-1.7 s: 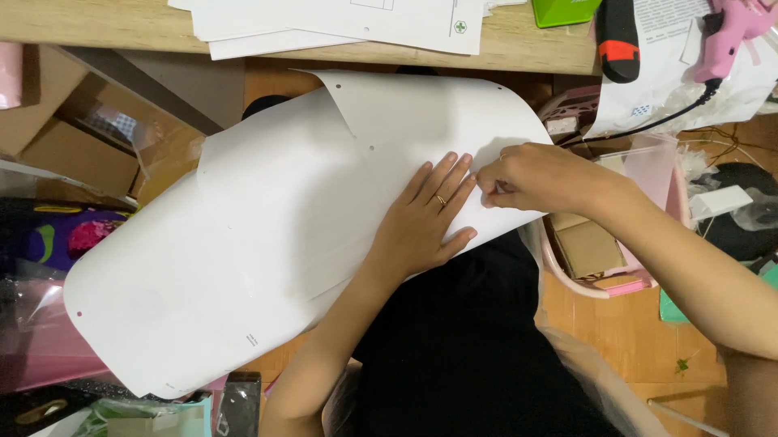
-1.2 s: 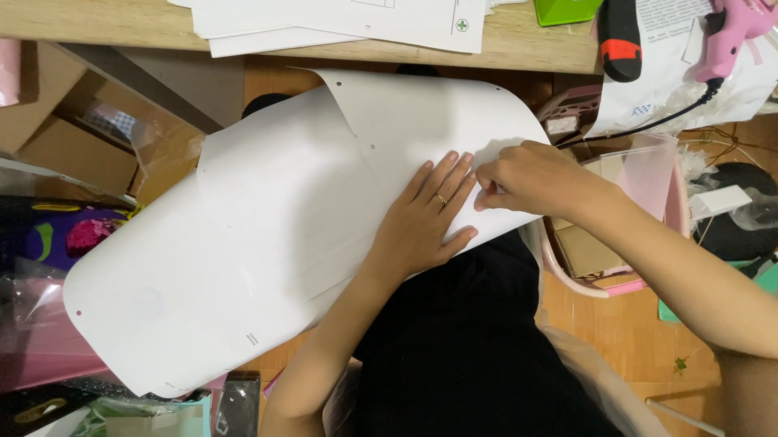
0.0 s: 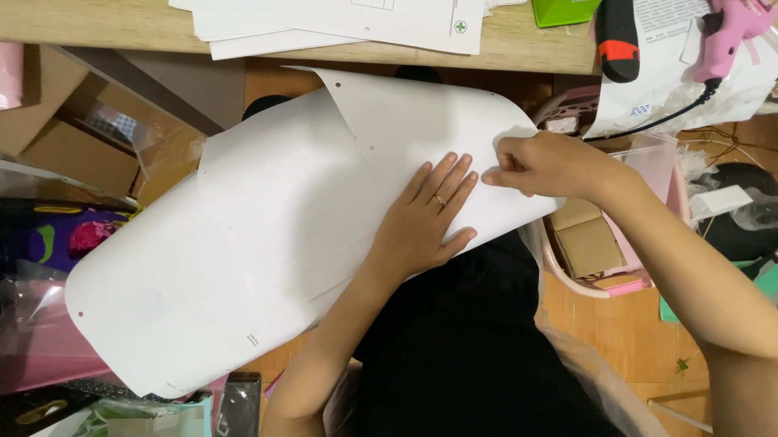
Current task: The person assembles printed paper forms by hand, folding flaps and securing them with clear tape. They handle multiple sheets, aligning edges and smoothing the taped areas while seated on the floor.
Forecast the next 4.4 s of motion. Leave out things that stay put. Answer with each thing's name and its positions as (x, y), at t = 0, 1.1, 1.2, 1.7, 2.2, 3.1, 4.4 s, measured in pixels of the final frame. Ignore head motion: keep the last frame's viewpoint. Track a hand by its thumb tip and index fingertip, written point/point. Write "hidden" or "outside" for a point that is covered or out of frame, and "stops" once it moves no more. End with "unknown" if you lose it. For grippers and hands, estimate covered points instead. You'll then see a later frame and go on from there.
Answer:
piece of clear tape: (486, 177) (501, 184) (504, 185) (494, 197) (485, 196) (482, 186) hidden
left hand: (475, 230)/(478, 174) (475, 231)/(491, 188) (475, 230)/(492, 188) (475, 229)/(480, 175) (476, 230)/(476, 173) (476, 230)/(477, 173) (476, 231)/(492, 200)
right hand: (489, 182)/(513, 184) (505, 195)/(517, 189) (506, 193)/(519, 190) (499, 205)/(502, 207) (492, 201)/(497, 205) (473, 210)/(501, 179) (497, 181)/(583, 117)

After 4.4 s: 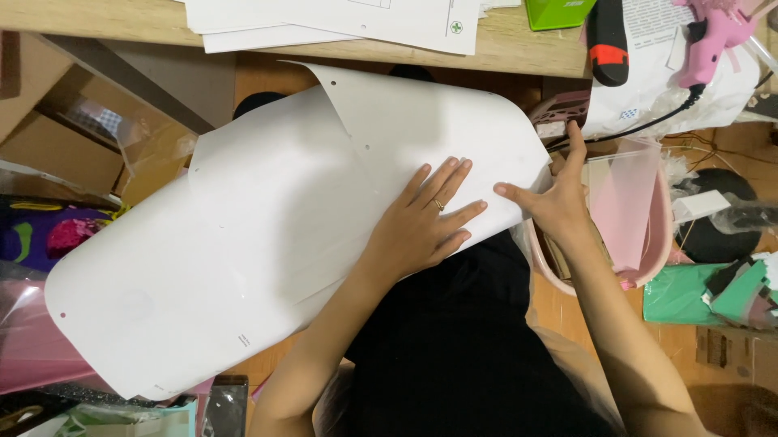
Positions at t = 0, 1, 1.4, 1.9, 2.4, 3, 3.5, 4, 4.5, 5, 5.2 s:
large folded white paper wrap: (301, 225) (321, 215) (326, 218) (326, 265) (330, 281) (328, 285) (328, 295) (272, 278) (200, 329) (284, 217) (280, 193)
left hand: (471, 231)/(487, 201) (246, 185)/(231, 163) (241, 177)/(233, 175) (219, 241)/(226, 244) (215, 260)/(237, 233) (211, 267)/(225, 238) (259, 401)/(213, 248) (243, 378)/(159, 272) (184, 391)/(186, 340) (228, 298)/(258, 275) (233, 261)/(265, 254)
right hand: (492, 181)/(575, 120) (322, 160)/(321, 121) (298, 152)/(333, 127) (339, 231)/(337, 174) (357, 243)/(324, 188) (263, 226)/(302, 175) (417, 286)/(291, 189) (388, 269)/(252, 204) (346, 350)/(303, 290) (378, 258)/(341, 259) (375, 246)/(343, 239)

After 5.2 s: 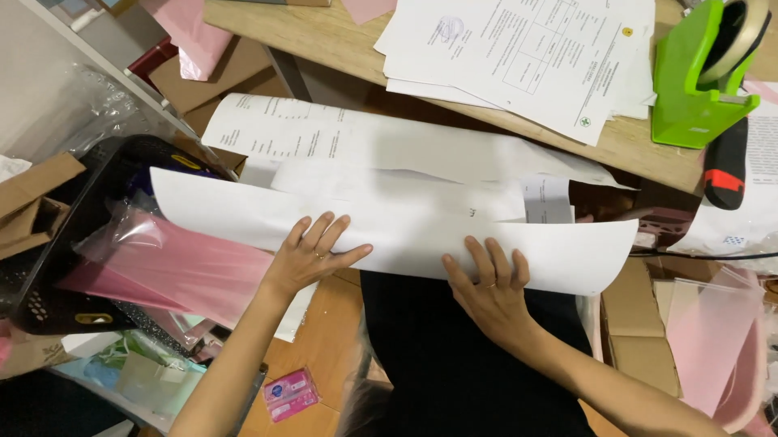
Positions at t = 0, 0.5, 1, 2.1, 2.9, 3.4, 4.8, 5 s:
large folded white paper wrap: (399, 204) (415, 200) (408, 199) (406, 193) (402, 189) (395, 190) (395, 183) (401, 185)
left hand: (340, 245)/(371, 247) (366, 261)/(388, 249) (426, 257)/(415, 224) (468, 258)/(469, 233) (458, 250)/(462, 229) (463, 255)/(464, 230) (469, 248)/(466, 225) (468, 247)/(466, 225)
right hand: (456, 275)/(439, 256) (483, 255)/(475, 242) (484, 254)/(485, 223) (494, 228)/(489, 224) (590, 279)/(601, 289) (588, 285)/(587, 285) (729, 114)/(753, 115) (726, 114)/(735, 127)

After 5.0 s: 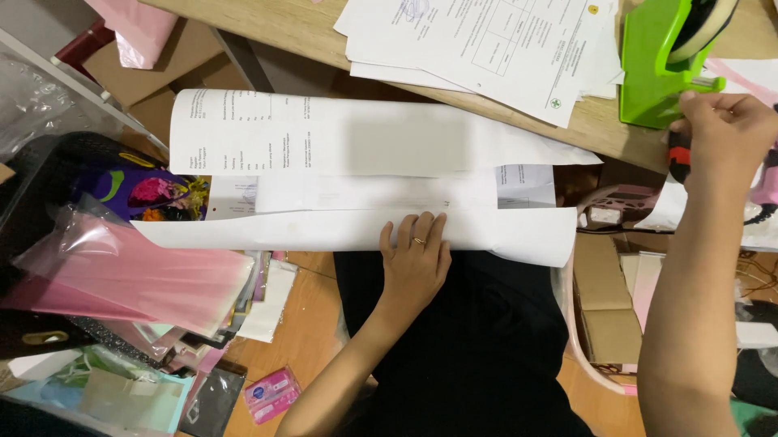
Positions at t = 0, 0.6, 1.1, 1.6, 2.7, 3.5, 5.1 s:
piece of clear tape: (688, 90) (655, 137) (464, 197) (447, 200) (434, 199) (452, 191) hidden
left hand: (443, 239)/(441, 217) (444, 233)/(440, 221) (449, 232)/(439, 221) (447, 233)/(438, 226) (445, 232)/(434, 233) (445, 234)/(435, 232) (316, 244)/(315, 222)
right hand: (687, 93)/(696, 107) (663, 136)/(667, 138) (468, 208)/(469, 208) (454, 212)/(453, 211) (443, 216)/(444, 200) (466, 195)/(476, 199) (704, 53)/(701, 52)

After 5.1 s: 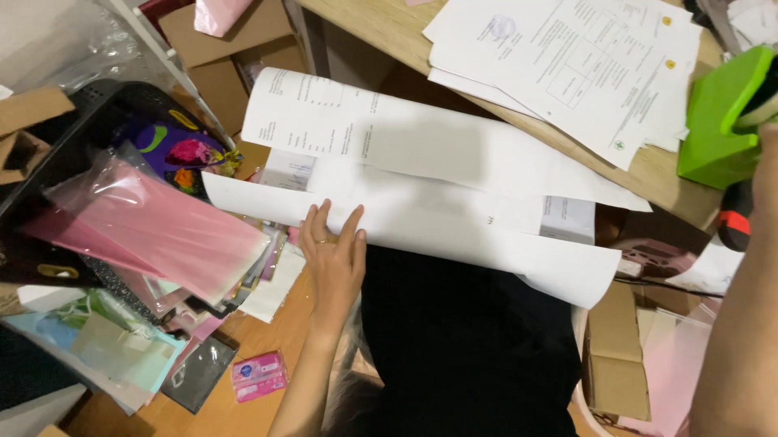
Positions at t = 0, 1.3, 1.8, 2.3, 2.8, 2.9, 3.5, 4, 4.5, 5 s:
large folded white paper wrap: (419, 188) (423, 189) (432, 186) (433, 184) (433, 185) (434, 185) (441, 185) (420, 185) (426, 188) (434, 193)
piece of clear tape: hidden hidden (361, 192) (339, 199) (335, 196) (335, 195) (366, 189) hidden hidden hidden
left hand: (359, 230)/(362, 208) (360, 230)/(360, 210) (360, 232)/(357, 209) (356, 230)/(356, 210) (357, 231)/(358, 212) (357, 231)/(359, 212) (352, 231)/(353, 215) (349, 189)/(335, 160) (364, 196)/(331, 163) (377, 210)/(346, 181)

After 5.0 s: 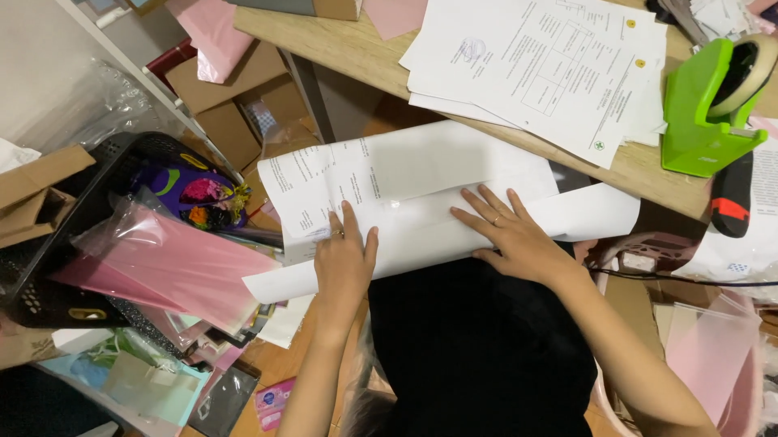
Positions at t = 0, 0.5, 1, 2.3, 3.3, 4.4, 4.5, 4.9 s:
large folded white paper wrap: (432, 209) (418, 205) (416, 205) (560, 214) (483, 198) (468, 197) stops
hole-punched printed paper sheet: (541, 73) (548, 65) (550, 64) (359, 212) (369, 215) stops
left hand: (376, 230)/(344, 206) (320, 238)/(300, 210) (273, 242)/(253, 219) (231, 251)/(237, 255) (378, 228)/(358, 195) (405, 284)/(394, 224) (402, 283)/(390, 225) (385, 284)/(376, 230)
right hand: (473, 255)/(453, 214) (593, 158)/(594, 126) (623, 148)/(616, 140) (477, 192)/(481, 147) (443, 247)/(435, 216) (442, 261)/(434, 225) stops

